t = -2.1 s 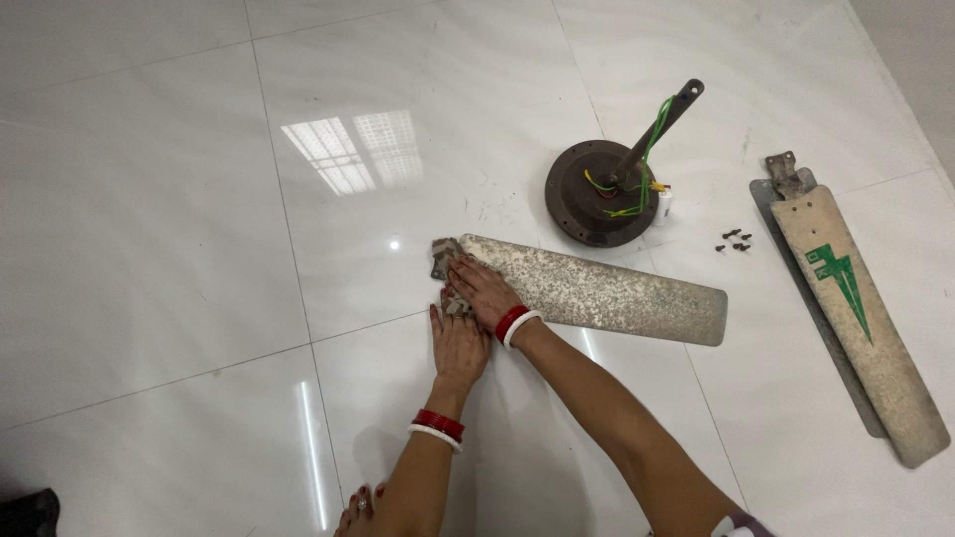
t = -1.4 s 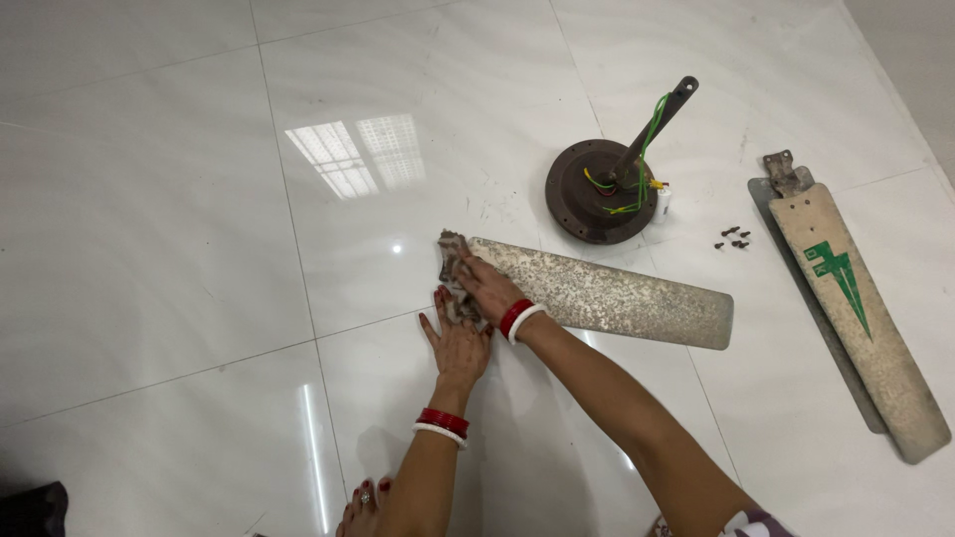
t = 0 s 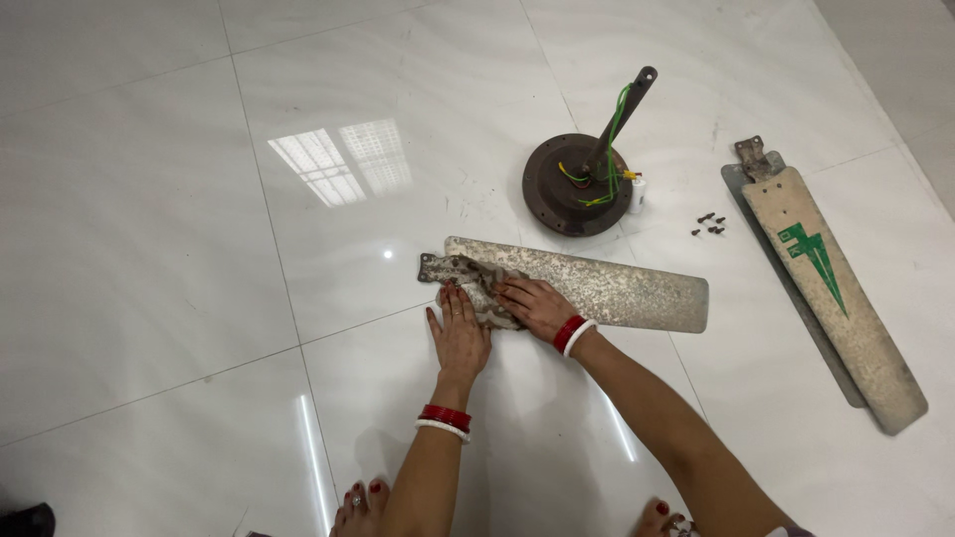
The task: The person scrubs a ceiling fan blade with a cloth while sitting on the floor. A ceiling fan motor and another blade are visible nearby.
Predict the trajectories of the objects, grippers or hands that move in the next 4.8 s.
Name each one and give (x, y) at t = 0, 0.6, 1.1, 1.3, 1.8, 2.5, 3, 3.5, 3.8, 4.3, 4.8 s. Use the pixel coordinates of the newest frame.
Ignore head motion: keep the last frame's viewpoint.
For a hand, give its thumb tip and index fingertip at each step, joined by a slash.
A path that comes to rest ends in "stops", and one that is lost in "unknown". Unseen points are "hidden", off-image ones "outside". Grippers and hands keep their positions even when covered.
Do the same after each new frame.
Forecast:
dirty grey-brown cloth: (480, 288) (535, 273) (557, 278) (544, 272) (592, 273) (651, 273) (671, 272) (643, 267) (592, 277) (587, 279) (585, 276)
left hand: (487, 326)/(458, 290) (505, 320)/(476, 291) (533, 317)/(511, 284) (557, 323)/(539, 287) (591, 327)/(580, 292) (605, 326)/(594, 289) (603, 329)/(595, 291) (578, 320)/(566, 283) (575, 325)/(561, 287) (572, 334)/(558, 293) (525, 331)/(517, 295)
right hand: (516, 309)/(497, 294) (552, 281)/(532, 256) (578, 305)/(556, 272) (569, 320)/(551, 289) (615, 323)/(595, 289) (646, 323)/(643, 279) (659, 319)/(670, 276) (641, 310)/(640, 267) (620, 317)/(600, 281) (606, 321)/(591, 288) (583, 300)/(588, 273)

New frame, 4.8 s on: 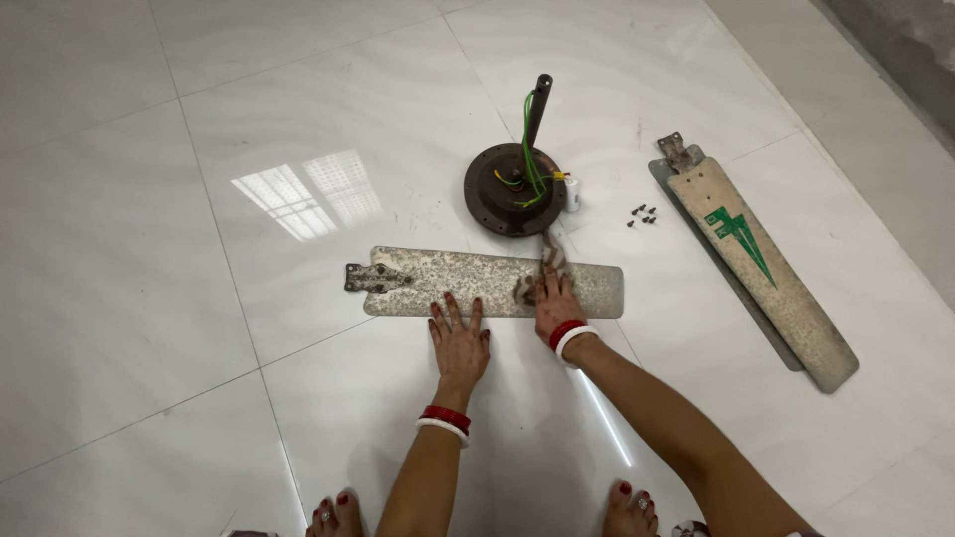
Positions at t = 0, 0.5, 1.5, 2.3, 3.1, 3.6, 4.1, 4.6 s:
dirty grey-brown cloth: (540, 274) (485, 273) (491, 279) (409, 298) (412, 314) (380, 291) (429, 282) (497, 277)
left hand: (488, 331)/(478, 297) (480, 339)/(469, 305) (470, 348)/(446, 310) (453, 358)/(433, 322) (414, 342)/(388, 318) (419, 342)/(390, 314) (442, 346)/(414, 309) (482, 343)/(458, 305)
right hand: (540, 297)/(543, 271) (509, 306)/(488, 280) (498, 298)/(495, 288) (448, 318)/(424, 299) (428, 317)/(414, 309) (399, 315)/(383, 282) (454, 312)/(434, 282) (512, 318)/(501, 280)

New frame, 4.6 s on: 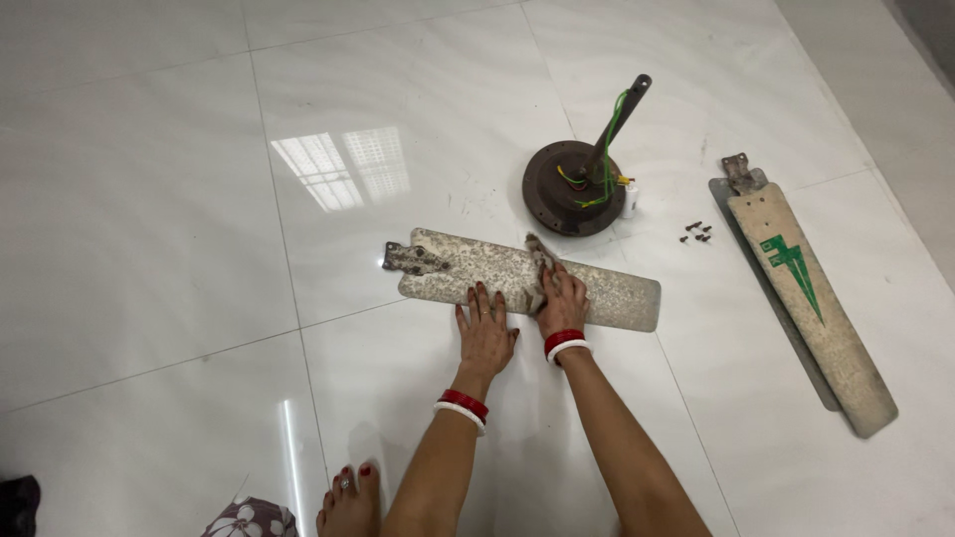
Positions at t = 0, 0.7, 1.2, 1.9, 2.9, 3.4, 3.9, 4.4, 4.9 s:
dirty grey-brown cloth: (539, 268) (587, 282) (630, 282) (613, 281) (526, 274) (484, 270) (454, 251) (414, 250) (408, 262)
left hand: (517, 331)/(498, 292) (572, 341)/(560, 301) (587, 337)/(582, 299) (589, 348)/(586, 305) (515, 337)/(508, 299) (479, 322)/(466, 287) (463, 315)/(446, 280) stops
right hand: (548, 312)/(542, 273) (595, 320)/(595, 282) (609, 321)/(628, 290) (606, 322)/(616, 287) (543, 314)/(536, 278) (497, 304)/(496, 274) (476, 278)/(465, 244) (446, 265)/(426, 239) (433, 290)/(411, 268)

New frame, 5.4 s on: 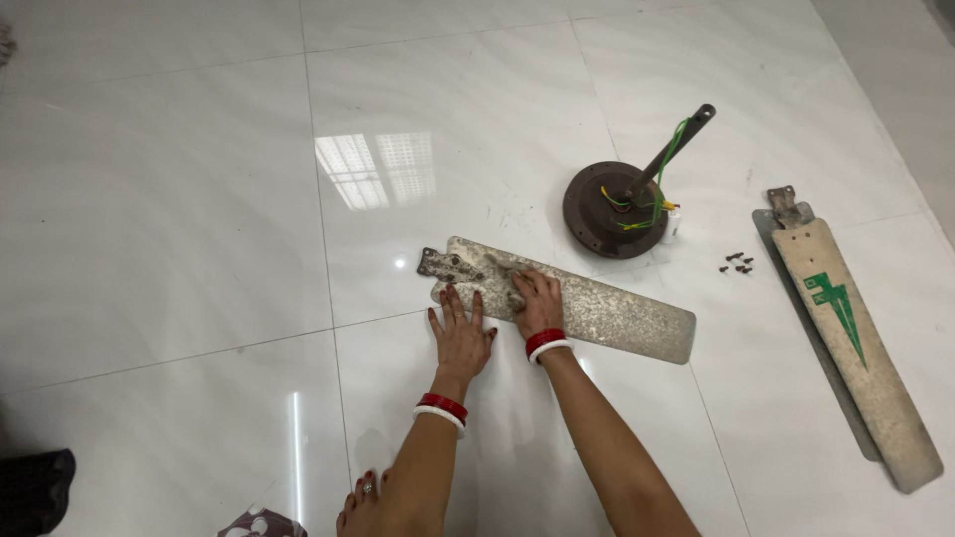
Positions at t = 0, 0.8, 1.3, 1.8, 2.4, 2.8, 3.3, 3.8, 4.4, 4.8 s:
dirty grey-brown cloth: (512, 282) (611, 306) (615, 323) (673, 325) (646, 318) (616, 317) (567, 309) (518, 304) (483, 279) (462, 293)
left hand: (495, 330)/(476, 292) (585, 357)/(566, 319) (609, 367)/(598, 329) (614, 367)/(604, 329) (614, 366)/(612, 333) (594, 358)/(592, 326) (553, 351)/(551, 317) (513, 337)/(506, 306) (487, 332)/(471, 299) (476, 332)/(457, 303)
right hand: (515, 312)/(510, 278) (612, 346)/(612, 303) (632, 354)/(623, 315) (657, 362)/(674, 324) (640, 355)/(648, 318) (614, 347)/(626, 316) (601, 330)/(589, 292) (546, 311)/(526, 301) (501, 301)/(488, 279) (482, 305)/(468, 289)

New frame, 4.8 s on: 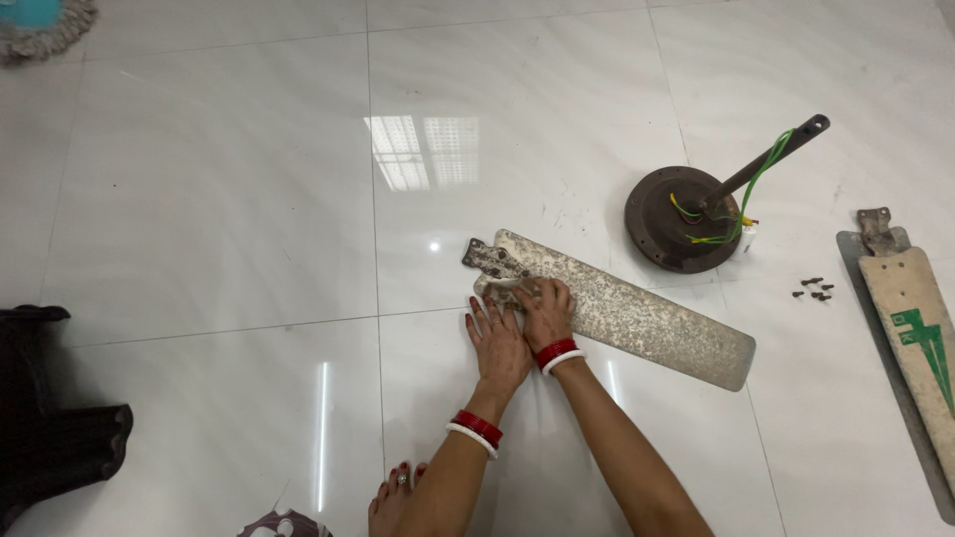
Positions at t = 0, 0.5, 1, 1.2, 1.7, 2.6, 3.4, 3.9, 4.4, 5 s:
dirty grey-brown cloth: (509, 294) (515, 260) (511, 233) (480, 257) (581, 262) (624, 315) (695, 320) (740, 320) (701, 318) (716, 314)
left hand: (521, 336)/(503, 304) (518, 334)/(499, 300) (514, 333)/(500, 296) (512, 331)/(501, 299) (529, 330)/(516, 296) (622, 361)/(626, 324) (647, 361)/(636, 321) (648, 358)/(640, 321) (675, 367)/(669, 330) (677, 370)/(679, 332)
right hand: (529, 308)/(515, 290) (541, 280)/(522, 254) (523, 256)/(516, 226) (508, 279)/(486, 258) (585, 293)/(577, 267) (650, 343)/(641, 314) (708, 354)/(703, 328) (717, 357)/(727, 332) (711, 351)/(714, 322) (713, 348)/(720, 320)

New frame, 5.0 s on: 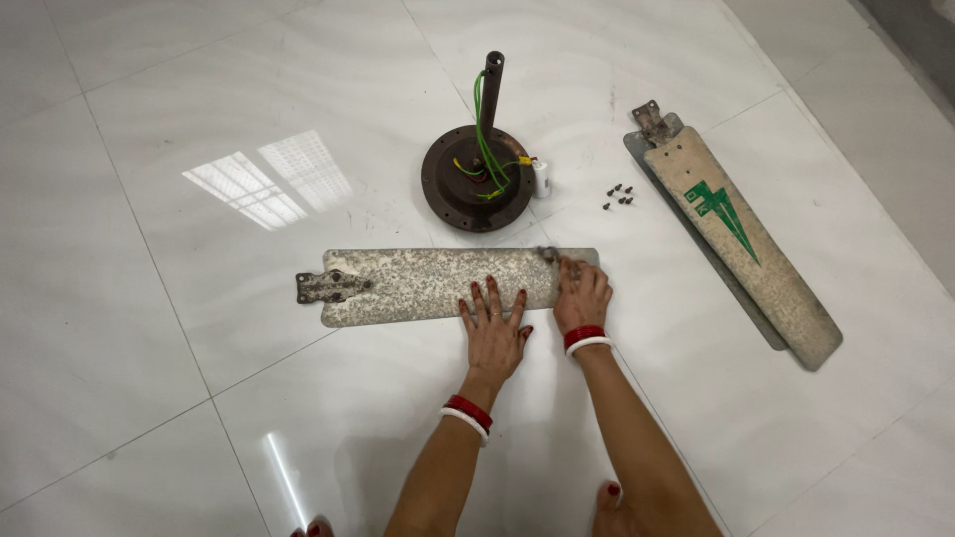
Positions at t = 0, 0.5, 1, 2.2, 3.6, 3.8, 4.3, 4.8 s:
dirty grey-brown cloth: (554, 258) (542, 256) (496, 262) (390, 282) (298, 273) (324, 269) (385, 287) (326, 314)
left hand: (532, 328)/(523, 291) (524, 327)/(516, 294) (453, 325)/(436, 292) (410, 345)/(396, 310) (397, 350)/(370, 319) (398, 352)/(369, 319) (366, 361)/(339, 324) (351, 367)/(310, 328)
right hand: (563, 291)/(559, 263) (553, 289)/(551, 258) (512, 294)/(509, 263) (412, 305)/(407, 271) (310, 292)/(311, 252) (332, 291)/(338, 250) (407, 307)/(395, 273) (350, 342)/(316, 318)

